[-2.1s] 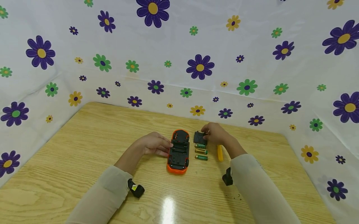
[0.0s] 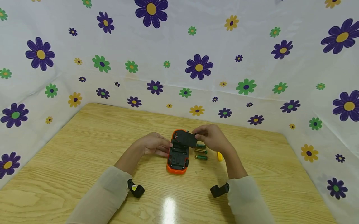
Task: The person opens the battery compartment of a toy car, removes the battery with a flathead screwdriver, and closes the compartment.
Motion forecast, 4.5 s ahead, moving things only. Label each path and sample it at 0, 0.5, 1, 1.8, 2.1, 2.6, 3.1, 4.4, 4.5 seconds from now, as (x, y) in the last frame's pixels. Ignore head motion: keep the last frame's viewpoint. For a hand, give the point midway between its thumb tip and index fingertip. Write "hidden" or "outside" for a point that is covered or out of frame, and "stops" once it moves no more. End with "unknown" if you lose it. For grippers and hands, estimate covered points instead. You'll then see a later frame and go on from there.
black battery cover: (187, 139) (182, 142) (181, 145) stops
right hand: (195, 134) (189, 137) (186, 139) stops

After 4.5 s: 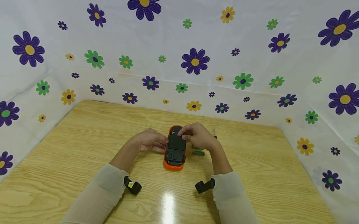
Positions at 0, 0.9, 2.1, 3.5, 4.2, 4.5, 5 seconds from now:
right hand: (181, 136) (180, 138) (180, 139) (181, 141) (180, 139) (177, 139) (171, 139)

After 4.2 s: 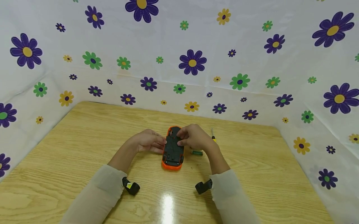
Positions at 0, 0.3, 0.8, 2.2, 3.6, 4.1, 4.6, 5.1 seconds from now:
left hand: (168, 141) (168, 141) (167, 138) (173, 135) (161, 129) (165, 138) (169, 137) (169, 135)
right hand: (178, 139) (175, 140) (170, 139) (176, 138) (176, 137) (177, 138) (179, 137) (179, 140)

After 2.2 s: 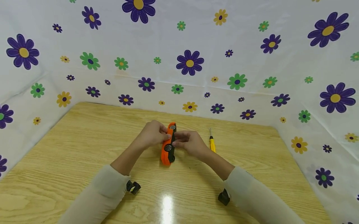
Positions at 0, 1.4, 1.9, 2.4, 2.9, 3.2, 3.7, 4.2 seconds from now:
left hand: (171, 135) (159, 129) (162, 139) (167, 137) (167, 135) (168, 136) stops

